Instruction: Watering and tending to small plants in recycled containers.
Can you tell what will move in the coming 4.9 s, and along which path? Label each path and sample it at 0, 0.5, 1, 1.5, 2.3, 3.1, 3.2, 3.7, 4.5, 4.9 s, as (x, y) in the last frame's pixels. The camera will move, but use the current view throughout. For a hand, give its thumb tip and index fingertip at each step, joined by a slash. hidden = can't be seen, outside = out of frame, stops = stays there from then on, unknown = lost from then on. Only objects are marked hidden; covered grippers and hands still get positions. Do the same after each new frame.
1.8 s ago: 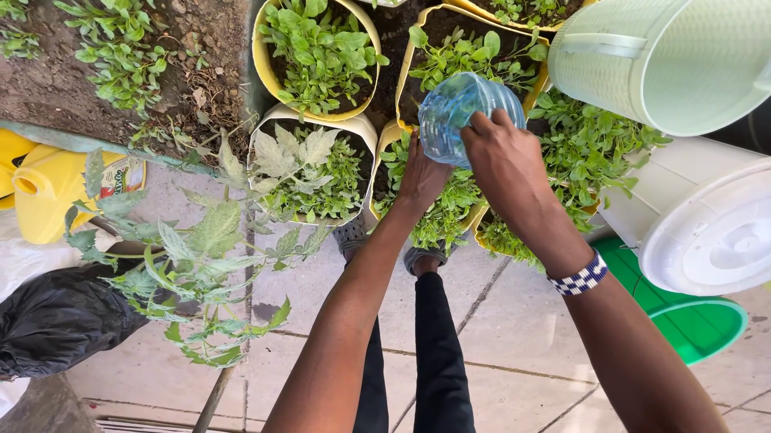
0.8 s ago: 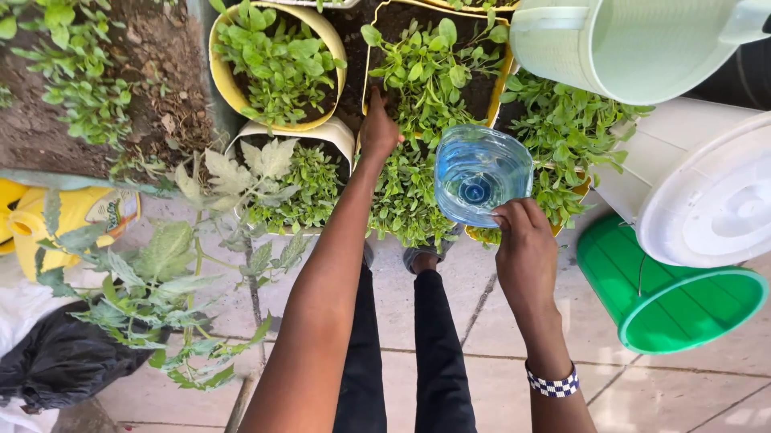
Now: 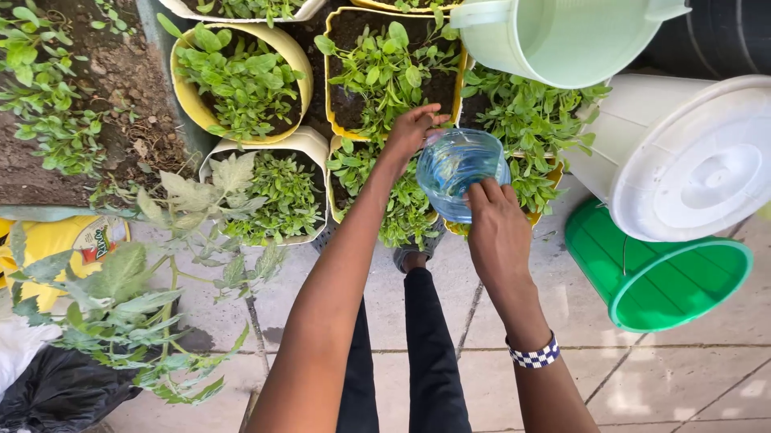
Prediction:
cut blue plastic bottle scoop: (461, 172) (460, 163) (458, 144) (460, 163) (577, 209) (525, 238) (506, 252) (470, 289) (594, 276) (641, 271)
pale green plastic jug: (557, 34) (557, 34) (557, 34) (557, 34) (557, 34) (481, 370) (444, 390) (363, 387) (735, 296) outside
left hand: (430, 115)/(437, 106) (435, 121)/(438, 110) (415, 101)/(420, 94) (422, 121)/(419, 118) (481, 38)/(495, 11) outside outside outside outside outside
right hand: (475, 206)/(473, 199) (468, 186)/(468, 180) (470, 158)/(470, 153) (483, 135)/(481, 131) (573, 261)/(578, 258) (522, 285)/(527, 276) (509, 301)/(513, 289) (487, 332)/(486, 320) (640, 308)/(642, 293) (663, 322)/(668, 311)

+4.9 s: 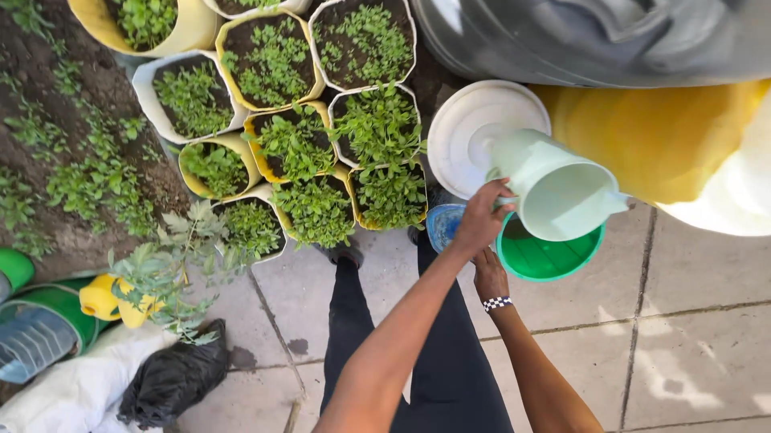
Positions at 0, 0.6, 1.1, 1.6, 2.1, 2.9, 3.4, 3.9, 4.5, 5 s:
cut blue plastic bottle scoop: (446, 226) (414, 220) (377, 228) (370, 234) (383, 233) (393, 236) (390, 242) (388, 240) (394, 233) (394, 234)
left hand: (514, 206)/(508, 196) (467, 196)/(467, 182) (329, 278)/(329, 275) (339, 260)/(340, 256) (369, 219)/(367, 213) (362, 208)/(365, 210) (357, 239)/(356, 239) (361, 198)/(360, 197) (353, 187)/(357, 188) (354, 206)/(355, 211)
right hand: (476, 260)/(476, 251) (431, 250)/(431, 246) (387, 251)/(390, 248) (378, 257)/(381, 254) (387, 258)/(388, 257) (395, 262)/(396, 262) (393, 266)/(395, 268) (390, 264)/(393, 266) (395, 257)/(397, 258) (398, 258)/(399, 259)

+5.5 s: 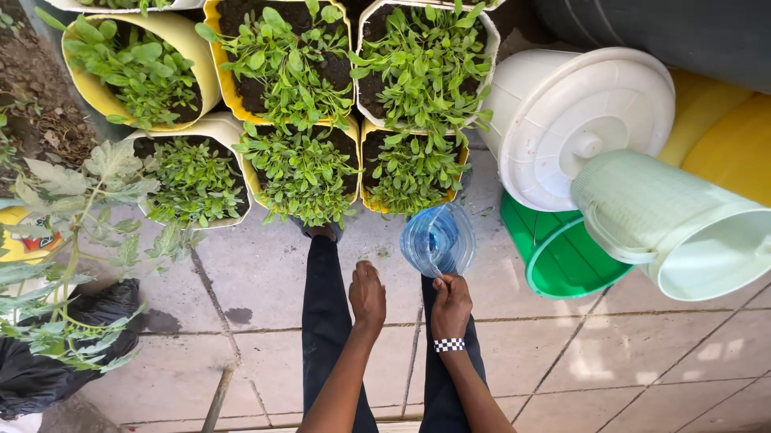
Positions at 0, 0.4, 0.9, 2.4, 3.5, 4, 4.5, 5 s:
cut blue plastic bottle scoop: (437, 241) (422, 240) (434, 247) (420, 278) (485, 242) (490, 240) (488, 218) (478, 211)
left hand: (383, 283)/(375, 275) (374, 201)/(371, 196) (379, 223)/(365, 198) (348, 258)/(348, 248) (438, 166)/(426, 149) (457, 169)/(460, 153) (428, 184)/(433, 160) (427, 184)/(433, 164)
right hand: (442, 281)/(441, 280) (433, 281)/(433, 280) (435, 287)/(436, 288) (417, 313)/(419, 312) (487, 277)/(487, 275) (491, 276)/(493, 276) (491, 252)/(492, 251) (482, 233)/(484, 232)

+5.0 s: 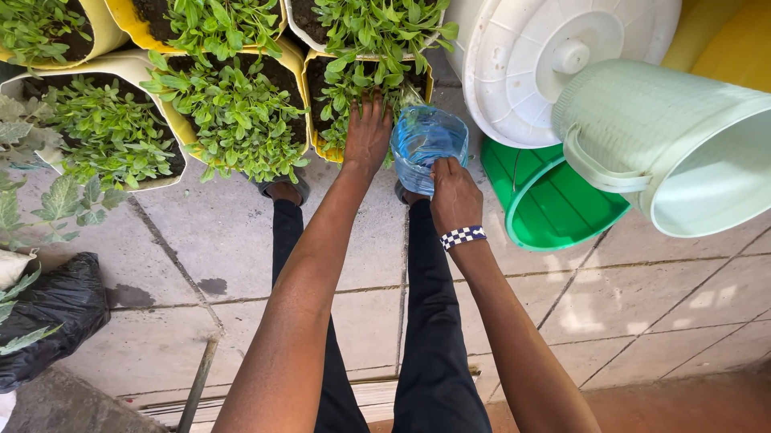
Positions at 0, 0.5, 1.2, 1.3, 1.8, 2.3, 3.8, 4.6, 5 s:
cut blue plastic bottle scoop: (429, 147) (425, 145) (413, 160) (388, 173) (331, 170) (330, 150) (431, 164) (423, 154) (567, 220)
left hand: (381, 126)/(386, 100) (377, 128)/(384, 101) (348, 153)/(352, 125) (329, 167)/(330, 142) (297, 179)/(289, 153) (290, 178)/(282, 152) (303, 175)/(300, 150) (320, 171)/(319, 152) (371, 177)/(375, 159)
right hand: (435, 173)/(438, 172) (430, 168)/(435, 168) (412, 199)/(416, 198) (389, 209)/(393, 209) (330, 197)/(336, 195) (332, 165)/(336, 164) (430, 182)/(428, 180) (433, 183)/(434, 180) (548, 256)/(552, 255)

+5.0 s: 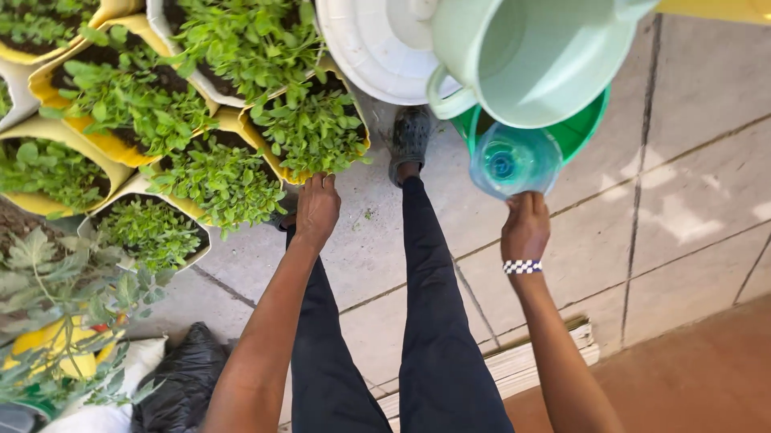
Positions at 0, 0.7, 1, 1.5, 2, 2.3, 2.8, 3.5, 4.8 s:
cut blue plastic bottle scoop: (514, 161) (540, 104) (544, 107) (554, 113) (433, 192) (360, 218) (350, 221) (337, 221) (322, 219)
left hand: (334, 193)/(332, 178) (429, 168)/(432, 150) (418, 177)/(421, 161) (397, 194)/(397, 178) (340, 229)/(335, 220) (313, 233)/(308, 232) (306, 177)/(296, 166) (309, 160)/(319, 171) (310, 153)/(310, 162)
right hand: (512, 202)/(514, 200) (510, 103)/(513, 98) (516, 100)/(518, 97) (548, 153)/(544, 148) (453, 236)/(443, 228) (388, 251)/(376, 245) (376, 251)/(363, 244) (361, 249)/(351, 244) (345, 247)/(336, 245)

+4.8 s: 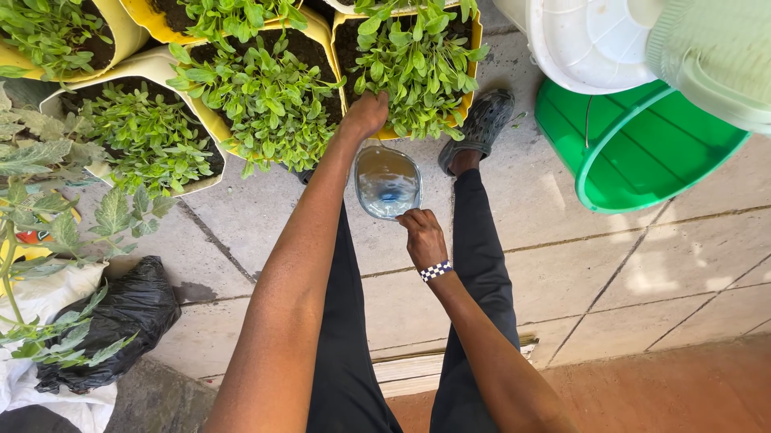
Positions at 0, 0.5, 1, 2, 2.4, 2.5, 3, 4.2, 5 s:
cut blue plastic bottle scoop: (388, 182) (404, 185) (475, 182) (476, 165) (473, 167) (474, 167) (481, 160) (465, 138) (451, 144)
left hand: (383, 91)/(371, 102) (390, 108)/(385, 102) (436, 127)/(443, 113) (421, 135)/(425, 124) (422, 137)/(428, 127) (423, 138)/(430, 126) (421, 81)/(430, 66) (375, 85)/(376, 69) (381, 82)/(407, 54)
right hand: (409, 224)/(398, 219) (429, 227)/(419, 219) (493, 229)/(482, 217) (492, 207)/(484, 198) (486, 205)/(483, 199) (487, 206)/(482, 198) (493, 203)/(490, 197) (485, 189)/(481, 182) (472, 190)/(466, 182)

